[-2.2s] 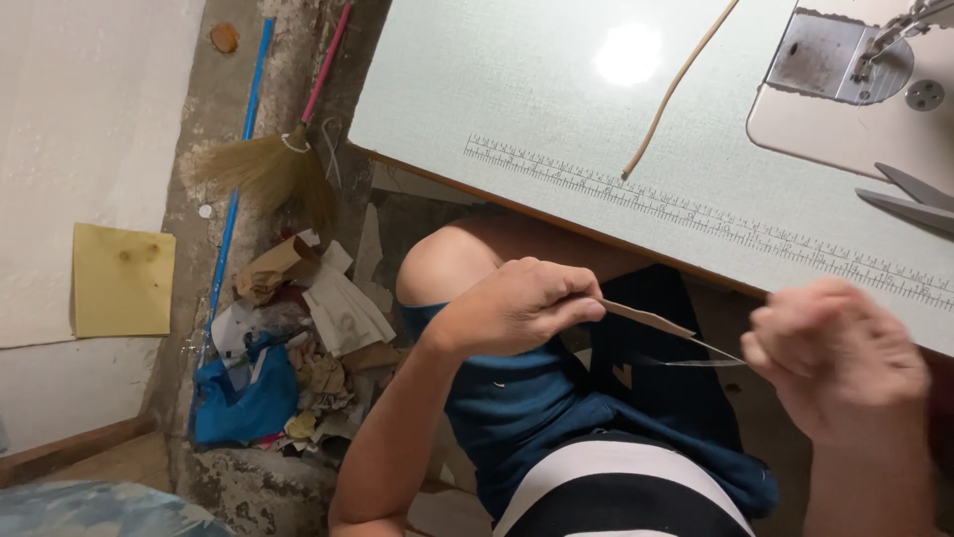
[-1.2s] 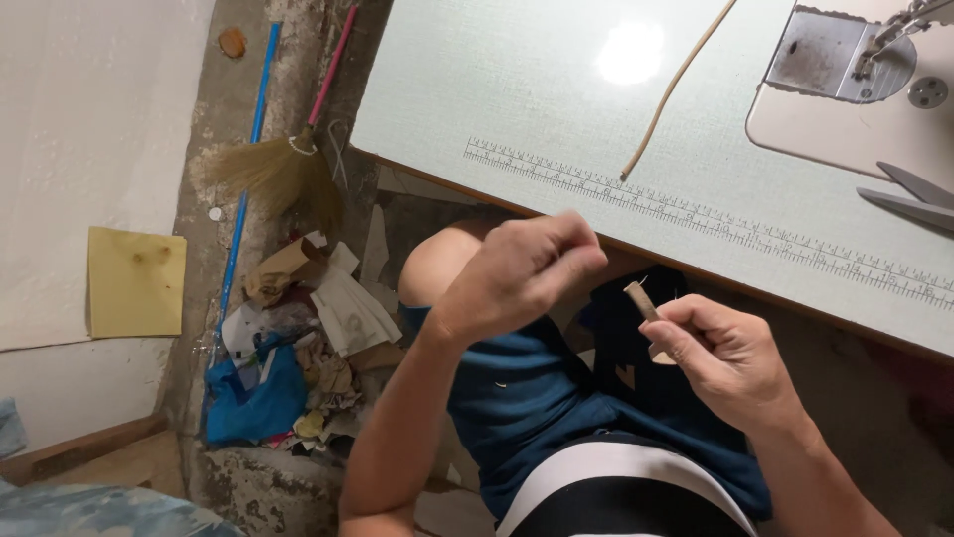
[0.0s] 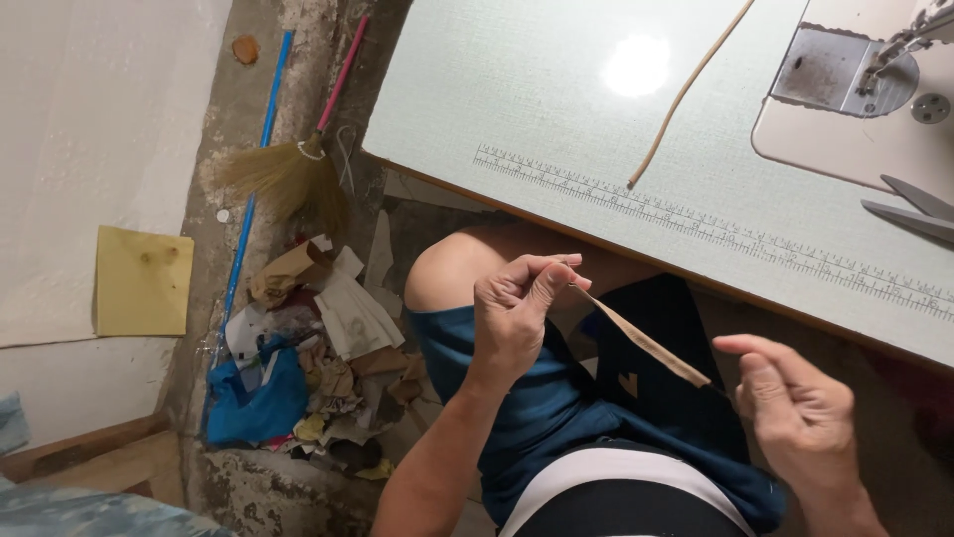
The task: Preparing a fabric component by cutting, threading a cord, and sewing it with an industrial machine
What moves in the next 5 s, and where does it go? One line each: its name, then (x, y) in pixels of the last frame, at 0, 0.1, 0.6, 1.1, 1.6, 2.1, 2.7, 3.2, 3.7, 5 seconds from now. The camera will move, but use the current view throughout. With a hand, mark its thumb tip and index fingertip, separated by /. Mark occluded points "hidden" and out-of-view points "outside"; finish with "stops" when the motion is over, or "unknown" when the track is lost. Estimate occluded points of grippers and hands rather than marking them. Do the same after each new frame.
tan fabric tube: (641, 337) (626, 340) (649, 324) (643, 349) (643, 323) (625, 309) (603, 327) (632, 320) (640, 323) (600, 303)
needle with white thread: (723, 394) (696, 400) hidden hidden hidden (670, 355) (655, 391) hidden hidden (671, 375)
left hand: (562, 265)/(575, 278) (562, 260)/(576, 278) (623, 281)/(638, 288) (645, 305)/(653, 301) (635, 288)/(653, 298) (591, 263)/(610, 271) (543, 242)/(561, 250) (611, 264)/(631, 262) (617, 288)/(632, 273) (519, 220)/(531, 221)
right hand: (744, 361)/(720, 345) (705, 377)/(680, 363) (653, 350)/(651, 312) (656, 325)/(651, 351) (660, 314)/(650, 339) (684, 310)/(656, 295) (666, 362)/(635, 350) (628, 291)/(617, 295) (630, 293)/(613, 296) (706, 341)/(679, 349)

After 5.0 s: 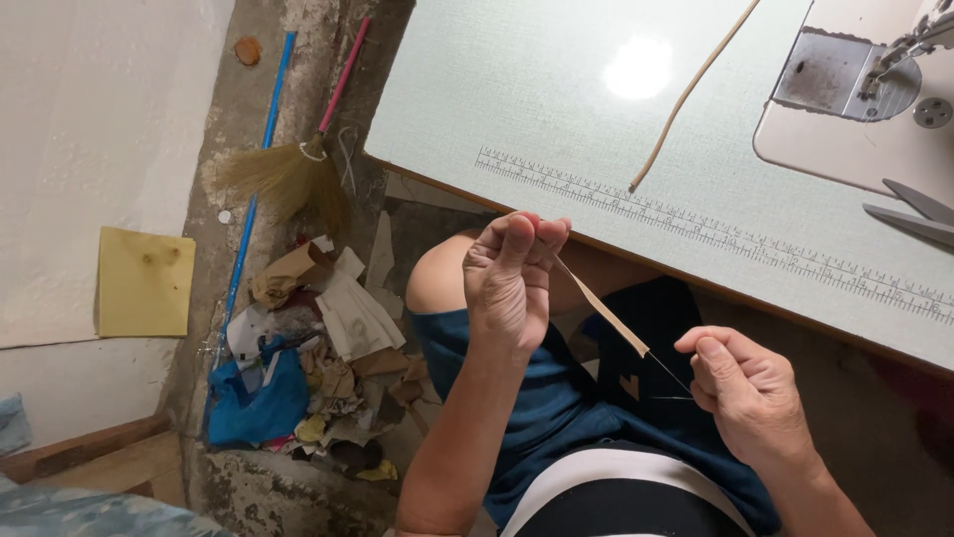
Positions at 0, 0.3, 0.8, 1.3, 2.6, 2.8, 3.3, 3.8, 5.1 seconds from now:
tan fabric tube: (599, 304) (617, 315) (623, 286) (582, 302) (622, 294) (594, 296) (574, 288) (632, 294) (560, 288)
needle with white thread: (671, 376) (677, 376) (671, 375) (664, 373) (677, 342) (679, 337) (654, 353) hidden (632, 356)
left hand: (518, 222)/(531, 223) (565, 248)/(572, 253) (624, 274)/(631, 277) (494, 226)/(512, 228) (611, 271)/(620, 273) (518, 241)/(530, 245) (491, 219)/(507, 222) (628, 275)/(632, 274) (479, 213)/(492, 214)
right hand: (706, 342)/(679, 350) (697, 342)/(671, 331) (642, 294)/(617, 289) (713, 348)/(683, 317) (632, 290)/(613, 278) (721, 299)/(693, 272) (679, 328)/(651, 304) (639, 302)/(619, 283) (660, 366)/(695, 404)

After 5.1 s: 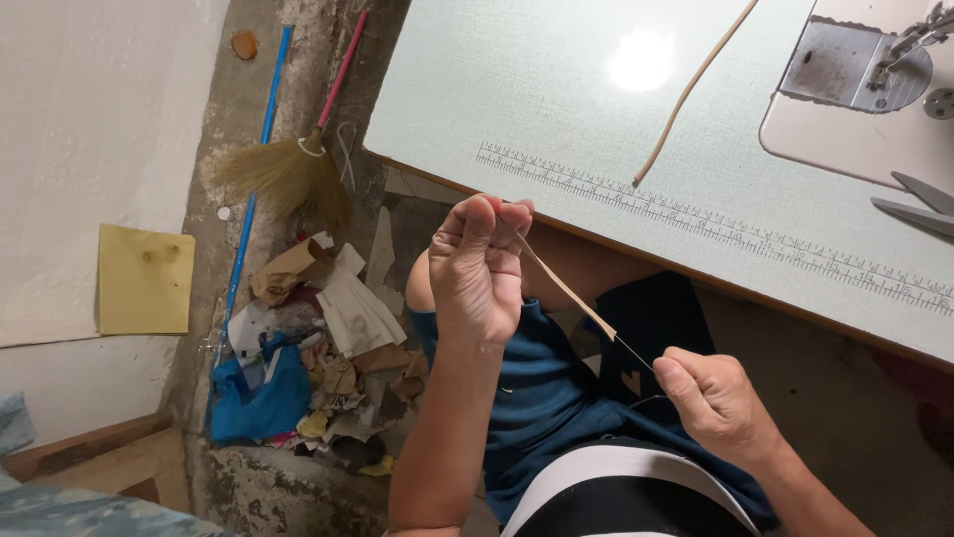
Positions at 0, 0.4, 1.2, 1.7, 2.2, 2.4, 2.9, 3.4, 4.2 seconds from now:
tan fabric tube: (563, 285) (616, 299) (532, 257) (516, 265) (513, 273) (490, 254) (576, 293) (521, 228) (584, 303)
needle with white thread: (635, 354) (628, 338) (613, 304) (595, 342) (606, 359) (601, 352) (617, 347) (639, 327) hidden
left hand: (481, 210)/(495, 211) (609, 263)/(607, 269) (462, 211)/(482, 211) (426, 187)/(448, 182) (416, 163)/(429, 157) (380, 147)/(396, 143) (469, 184)/(493, 169) (529, 225)/(555, 243) (485, 198)/(520, 231)
right hand: (663, 364)/(699, 401) (640, 313)/(625, 288) (632, 333)/(640, 309) (639, 382)/(684, 416) (657, 406)/(706, 438) (670, 417)/(715, 447) (617, 330)/(599, 313) (690, 340)/(664, 354) (606, 317)/(620, 350)

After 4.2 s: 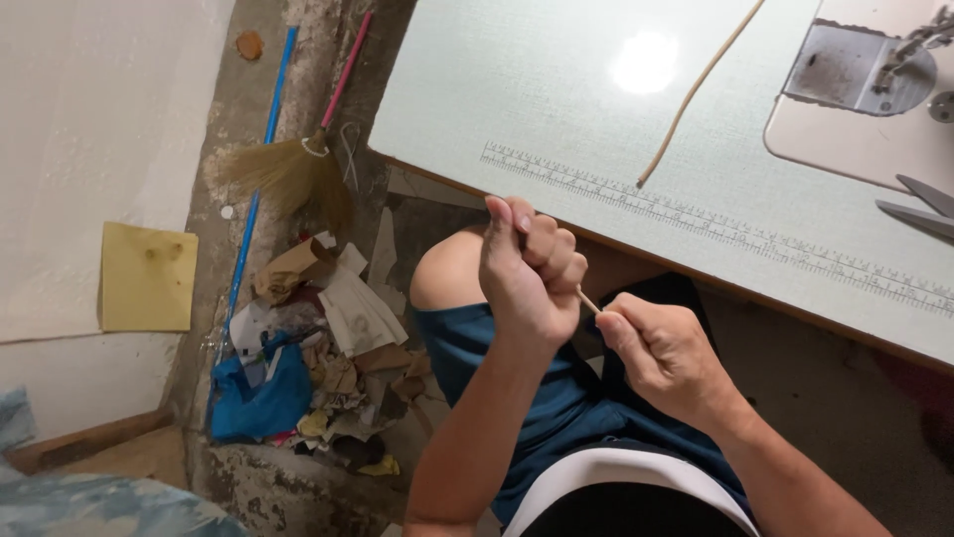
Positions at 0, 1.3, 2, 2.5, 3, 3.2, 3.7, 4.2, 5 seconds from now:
tan fabric tube: (586, 301) (762, 300) (750, 202) (714, 155) (743, 151) (747, 135) (755, 149) (739, 148) (736, 121)
large blue-handled scissors: (935, 213) (935, 213) (935, 213) (935, 213) outside outside (706, 279) (708, 294) outside
needle with white thread: hidden hidden (777, 331) (851, 204) (851, 204) (851, 204) (851, 204) (851, 204) (852, 221)
left hand: (487, 196)/(522, 229) (673, 272)/(686, 293) (685, 295)/(702, 303) (643, 224)/(661, 240) (654, 201)/(671, 194) (670, 198)/(671, 204) (675, 228)/(670, 240) (662, 232)/(667, 237) (710, 236)/(711, 231)
right hand: (608, 316)/(622, 349) (792, 330)/(764, 354) (750, 247)/(719, 270) (907, 203)/(901, 176) outside (942, 387)/outside (704, 362)/(710, 353) (686, 345)/(716, 369) (922, 350)/outside

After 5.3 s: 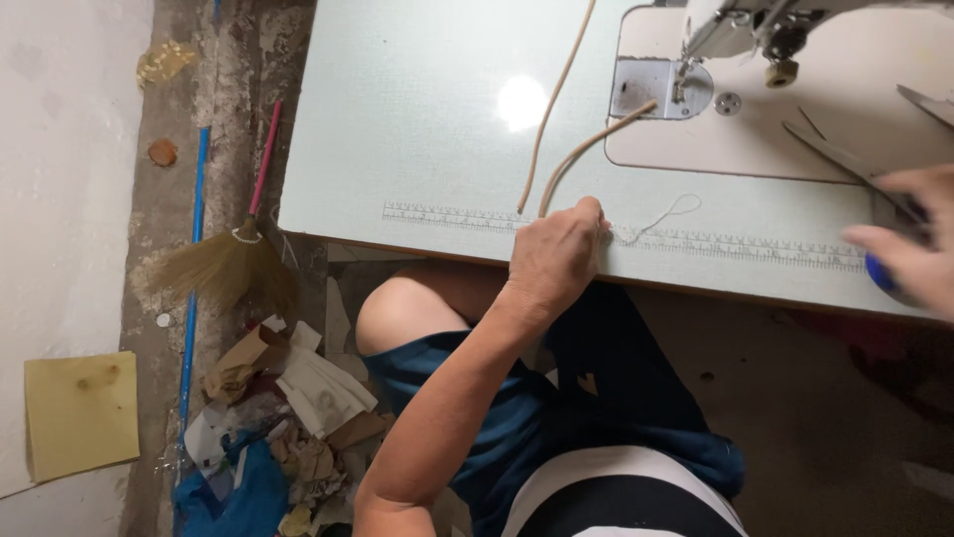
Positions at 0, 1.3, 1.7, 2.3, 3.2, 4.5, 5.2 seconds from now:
tan fabric tube: (583, 148) (583, 148) (583, 148) (583, 148) (623, 173) (625, 227) (643, 237)
tan fabric tube: (552, 101) (552, 101) (552, 101) (552, 101) (550, 71) (496, 71) (496, 71)
left hand: (603, 221)/(586, 233) (665, 428)/(657, 364) (615, 385)/(614, 341) (527, 166)/(514, 169) (557, 126)/(573, 109) (668, 155)/(674, 154) (648, 167)/(693, 126)

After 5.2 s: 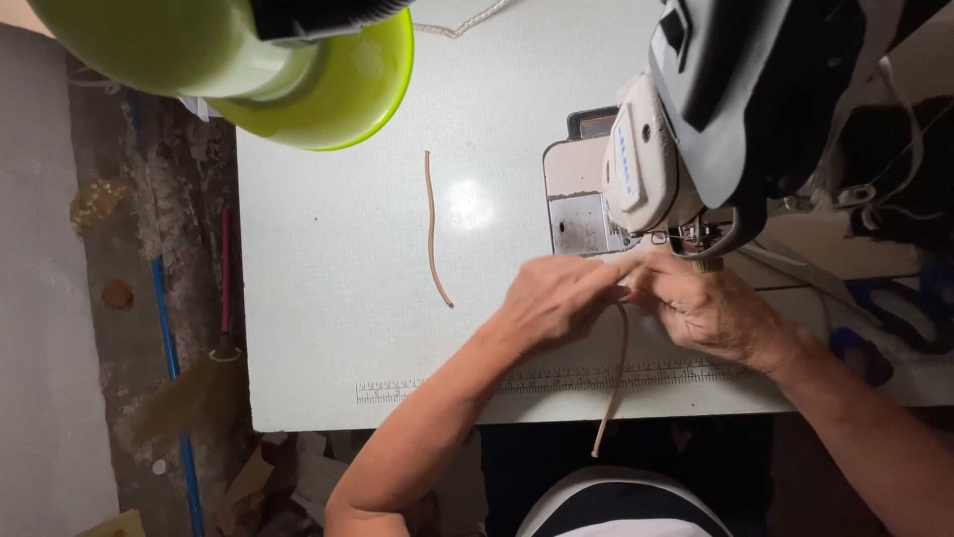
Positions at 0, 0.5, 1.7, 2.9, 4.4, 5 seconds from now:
tan fabric tube: (619, 365) (622, 347) (633, 385) (638, 379) (630, 345) (643, 355)
left hand: (605, 282)/(638, 251) (580, 291)/(590, 281) (617, 363)/(639, 362) (636, 375)/(637, 389) (626, 335)/(616, 347) (648, 358)/(642, 369)
right hand: (651, 298)/(632, 298) (744, 259)/(782, 214) (646, 400)/(645, 396) (671, 382)/(665, 386) (653, 361)/(655, 354) (657, 353)/(652, 356)

